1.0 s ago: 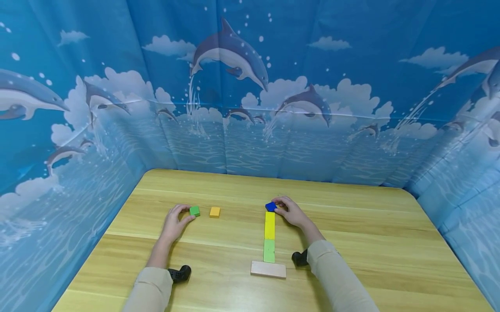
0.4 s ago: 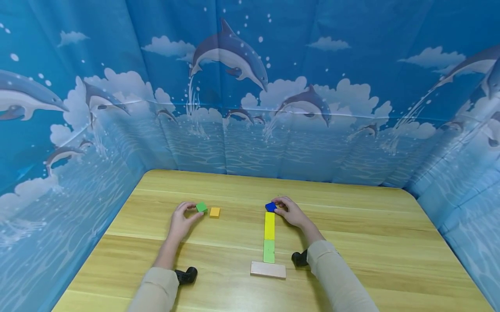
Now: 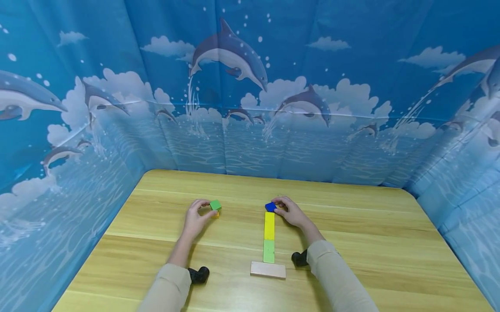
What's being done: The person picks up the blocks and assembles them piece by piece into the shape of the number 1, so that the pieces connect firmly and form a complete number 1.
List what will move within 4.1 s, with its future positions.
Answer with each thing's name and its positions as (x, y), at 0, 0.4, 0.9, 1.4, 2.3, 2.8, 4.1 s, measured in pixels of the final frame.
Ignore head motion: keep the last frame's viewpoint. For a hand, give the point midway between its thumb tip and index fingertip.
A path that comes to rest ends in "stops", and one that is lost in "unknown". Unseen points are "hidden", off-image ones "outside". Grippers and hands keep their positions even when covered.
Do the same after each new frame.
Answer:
small green square block: (216, 205) (231, 204) (246, 205) (257, 207) (261, 208) stops
left hand: (222, 207) (237, 206) (253, 206) (263, 207) (268, 209) stops

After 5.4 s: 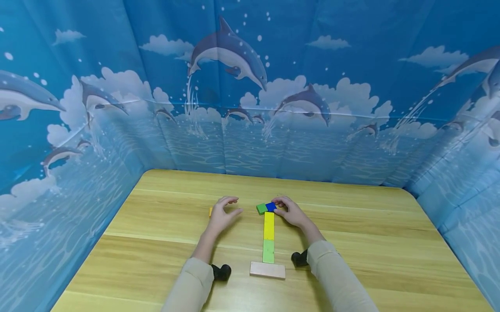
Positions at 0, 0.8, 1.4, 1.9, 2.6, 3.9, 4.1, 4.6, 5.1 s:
small orange square block: (211, 211) (211, 211) (211, 211) (211, 211) (214, 210) (228, 207) (233, 206) (243, 209) (250, 211)
left hand: (248, 205) (227, 208) (220, 210) (220, 211) (220, 210) (234, 207) (239, 208) (249, 210) (256, 213)

